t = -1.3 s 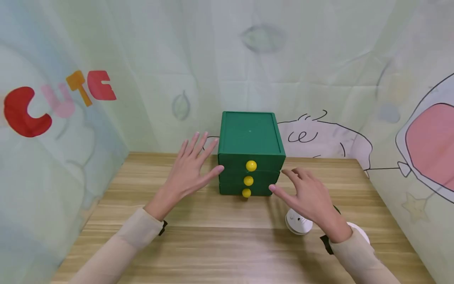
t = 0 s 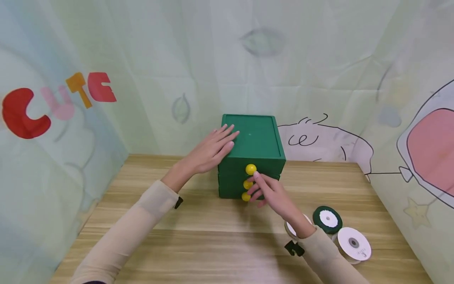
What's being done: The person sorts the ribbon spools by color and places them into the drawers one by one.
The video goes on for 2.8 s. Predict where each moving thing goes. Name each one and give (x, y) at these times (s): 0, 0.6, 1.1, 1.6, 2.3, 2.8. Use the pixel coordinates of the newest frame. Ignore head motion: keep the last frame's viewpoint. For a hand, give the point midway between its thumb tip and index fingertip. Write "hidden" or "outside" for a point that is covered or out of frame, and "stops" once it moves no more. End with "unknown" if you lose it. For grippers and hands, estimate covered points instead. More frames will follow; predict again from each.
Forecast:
top green drawer with yellow knob: (251, 166) (251, 166) (251, 166) (250, 167) (251, 171) (251, 178)
left hand: (228, 139) (234, 143) stops

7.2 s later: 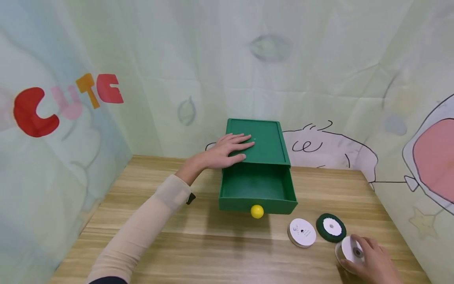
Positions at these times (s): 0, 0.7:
large white ribbon spool with gray hub: (353, 252) (359, 239)
right hand: (334, 249) (342, 234)

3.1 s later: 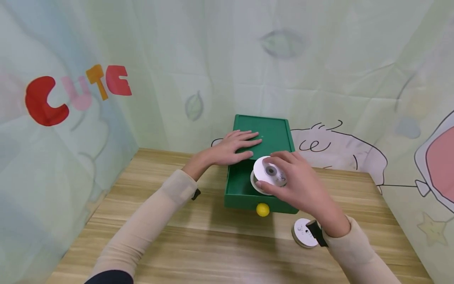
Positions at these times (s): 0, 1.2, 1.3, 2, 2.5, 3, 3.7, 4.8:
large white ribbon spool with gray hub: (268, 174) (260, 177) (260, 177) (258, 184) stops
right hand: (252, 173) (245, 178) (245, 178) (246, 177) (252, 175) (271, 174) (300, 186) (296, 215)

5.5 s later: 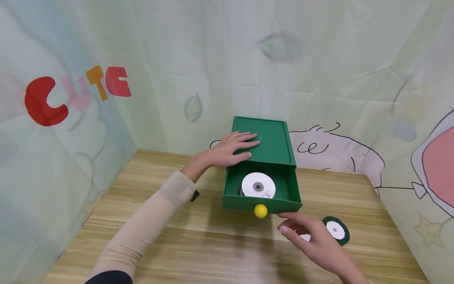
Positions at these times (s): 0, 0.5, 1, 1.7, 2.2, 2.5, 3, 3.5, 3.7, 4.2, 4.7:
top green drawer with yellow knob: (261, 205) (261, 205) (261, 205) (261, 203) (260, 201) (259, 199) (262, 192) (261, 186) (261, 183) (261, 179) (261, 174)
right hand: (268, 220) (254, 222) (244, 218) (246, 214) (245, 212) (244, 209) (247, 200) (247, 194) (247, 190) (247, 186) (247, 181)

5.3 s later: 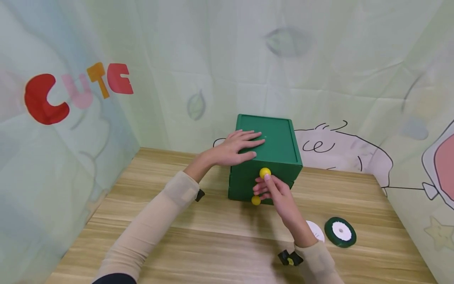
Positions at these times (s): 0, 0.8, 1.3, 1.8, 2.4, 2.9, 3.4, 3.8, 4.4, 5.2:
right hand: (251, 177) (252, 176) (251, 175) (253, 177) (259, 181) (261, 184) (259, 186) (257, 189) (250, 191) (247, 189)

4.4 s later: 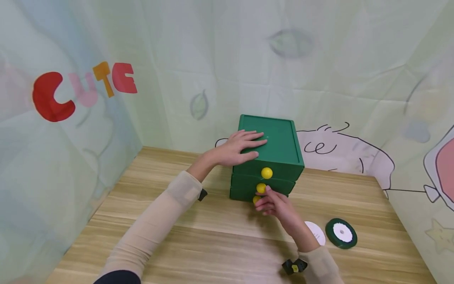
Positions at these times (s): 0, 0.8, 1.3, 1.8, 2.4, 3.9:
middle green drawer with yellow knob: (262, 185) (262, 186) (263, 187) (262, 188) (262, 191) (262, 199)
right hand: (252, 190) (249, 189) (250, 191) (250, 193) (250, 196) (250, 205)

